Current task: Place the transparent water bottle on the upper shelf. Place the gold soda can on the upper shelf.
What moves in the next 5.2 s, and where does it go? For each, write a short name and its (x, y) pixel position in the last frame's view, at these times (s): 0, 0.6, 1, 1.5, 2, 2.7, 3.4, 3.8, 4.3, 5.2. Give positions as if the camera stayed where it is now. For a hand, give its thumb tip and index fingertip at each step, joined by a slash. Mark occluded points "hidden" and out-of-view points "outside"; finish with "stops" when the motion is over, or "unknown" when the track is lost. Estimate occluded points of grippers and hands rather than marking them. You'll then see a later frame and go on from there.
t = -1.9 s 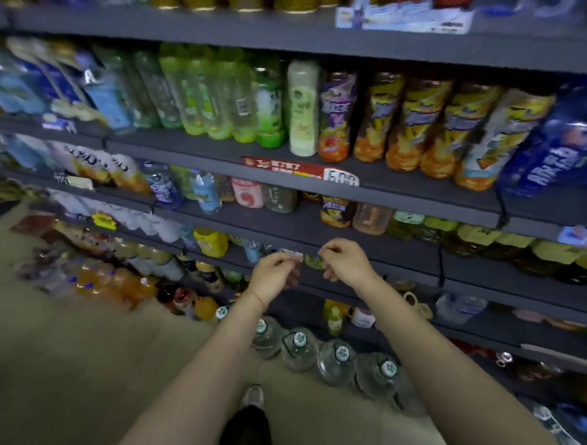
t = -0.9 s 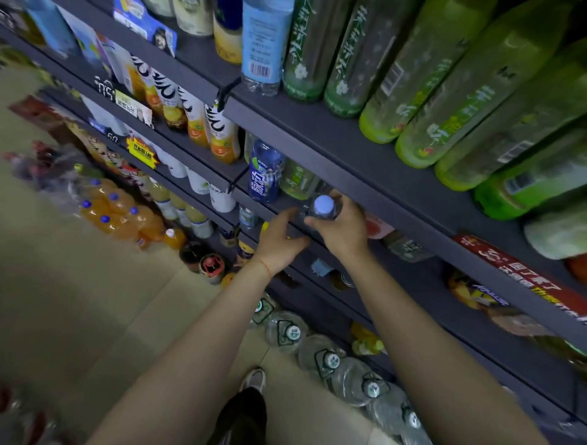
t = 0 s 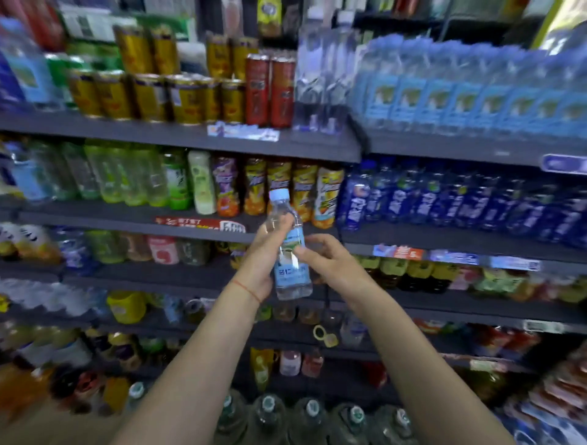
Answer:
clear water bottle with light blue label: (288, 248) (508, 131) (571, 92) outside outside outside hidden hidden hidden hidden
left hand: (293, 216)/(296, 223) (503, 153)/(487, 124) (573, 109)/(550, 81) outside outside outside (428, 284)/(438, 288) (312, 312)/(323, 314) (207, 309)/(212, 313) (154, 330)/(158, 329)
right hand: (292, 247)/(299, 245) (488, 154)/(500, 135) (550, 113)/(558, 100) outside outside outside (459, 283)/(462, 289) (346, 300)/(344, 306) (225, 302)/(223, 307) (176, 314)/(190, 303)

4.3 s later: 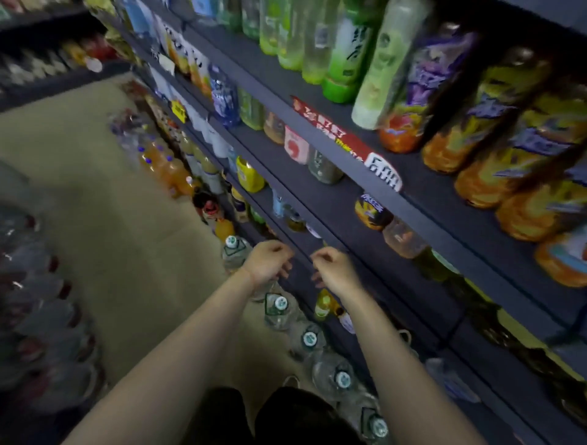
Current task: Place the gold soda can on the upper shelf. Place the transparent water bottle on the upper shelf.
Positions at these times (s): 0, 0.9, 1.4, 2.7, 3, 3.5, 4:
gold soda can: (294, 218) (290, 213) (269, 219) outside outside outside hidden
left hand: (290, 251)/(293, 259) (253, 214)/(256, 216) (273, 228)/(269, 218) outside outside outside outside
right hand: (315, 256)/(309, 260) (279, 211)/(296, 209) (266, 204)/(268, 220) outside outside outside outside

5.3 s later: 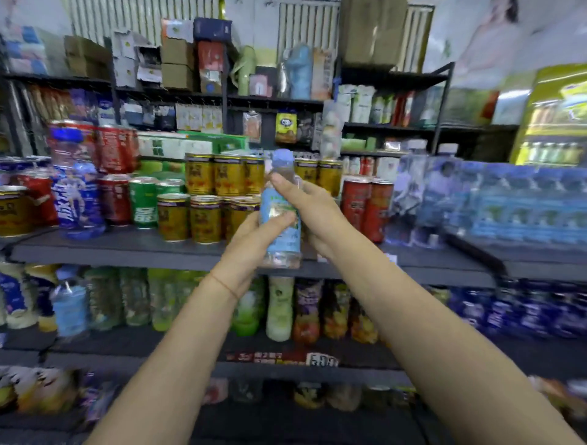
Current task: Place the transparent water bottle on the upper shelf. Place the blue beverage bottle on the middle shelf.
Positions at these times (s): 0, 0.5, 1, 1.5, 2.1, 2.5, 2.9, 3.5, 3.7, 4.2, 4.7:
clear water bottle with light blue label: (281, 213) (529, 229) (530, 211) (504, 209) stops
blue beverage bottle: (95, 395) (95, 395) (95, 395) (95, 395) (95, 395) (95, 395) (95, 395) (111, 395) (136, 422) (322, 407) (513, 329)
left hand: (295, 215)/(289, 215) (520, 271)/(507, 229) (516, 244)/(486, 216) (507, 243)/(494, 218) (402, 375)/(410, 378) (239, 431)/(252, 430) (105, 417)/(101, 412) (121, 390)/(105, 387) (145, 402)/(136, 402) (335, 377)/(321, 372) (528, 310)/(510, 322)
right hand: (269, 182)/(267, 189) (512, 256)/(512, 232) (510, 211)/(532, 224) (498, 237)/(501, 224) (452, 345)/(457, 355) (282, 402)/(284, 415) (120, 413)/(123, 389) (109, 412)/(119, 385) outside/(126, 411) (318, 434)/(314, 393) (506, 355)/(492, 319)

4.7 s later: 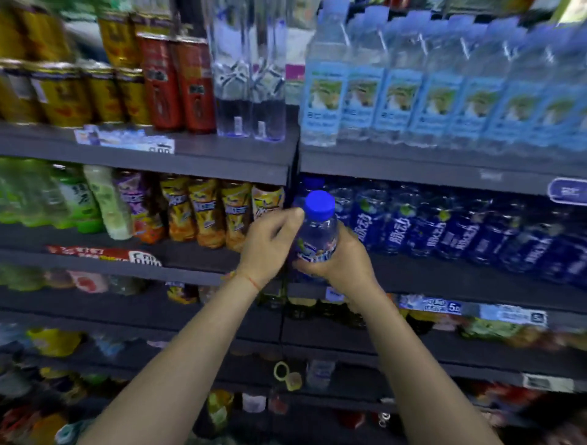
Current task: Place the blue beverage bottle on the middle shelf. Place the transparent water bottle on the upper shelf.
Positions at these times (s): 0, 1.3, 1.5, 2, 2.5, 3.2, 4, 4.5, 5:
blue beverage bottle: (317, 236) (334, 232) stops
clear water bottle with light blue label: outside outside outside outside outside outside outside (260, 128) (397, 80)
left hand: (304, 211)/(306, 227) (195, 267)/(201, 264) (62, 302)/(63, 312) outside outside outside outside (208, 122)/(207, 128) (353, 125)/(308, 52)
right hand: (292, 262)/(317, 227) (220, 269)/(217, 269) (89, 293)/(81, 300) outside outside outside outside (170, 96)/(286, 106) (367, 64)/(420, 65)

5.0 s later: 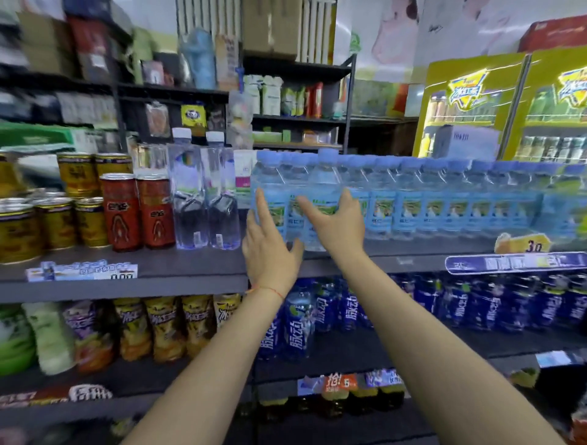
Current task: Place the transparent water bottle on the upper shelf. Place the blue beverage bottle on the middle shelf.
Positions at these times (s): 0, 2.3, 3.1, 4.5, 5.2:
clear water bottle with light blue label: (325, 200) hidden hidden (303, 207) (303, 207)
clear water bottle with light blue label: hidden outside outside (336, 207) (336, 207)
left hand: (298, 235)/(257, 190) outside (234, 435)/(226, 425) (312, 282)/(306, 269) outside
right hand: (301, 195)/(338, 189) outside outside (351, 242)/(342, 229) outside

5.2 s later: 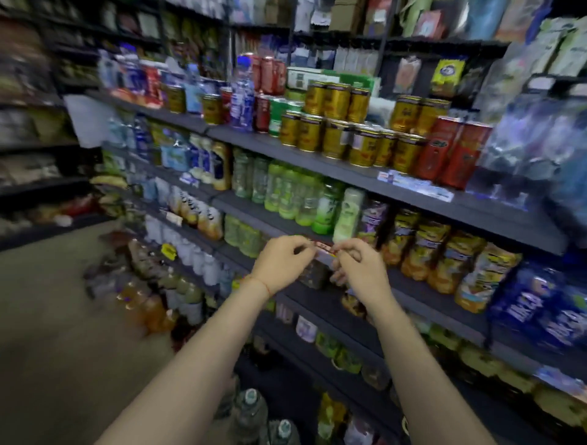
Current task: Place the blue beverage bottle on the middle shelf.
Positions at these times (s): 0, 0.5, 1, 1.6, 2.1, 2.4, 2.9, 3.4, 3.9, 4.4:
blue beverage bottle: (242, 94) (242, 94) (237, 90) (233, 93) (258, 174) (348, 256) (580, 332) outside outside outside
left hand: (310, 249)/(315, 262) (211, 212)/(215, 210) (225, 139)/(225, 123) (225, 147)/(224, 125) (274, 164)/(280, 173) (370, 248)/(377, 253) outside outside/(586, 325) outside (480, 342)/(496, 351)
right hand: (342, 253)/(333, 253) (242, 216)/(234, 216) (230, 118)/(250, 107) (223, 110)/(239, 108) (268, 172)/(272, 188) (348, 261)/(358, 270) (532, 357)/(561, 338) outside outside (537, 346)/(526, 352)

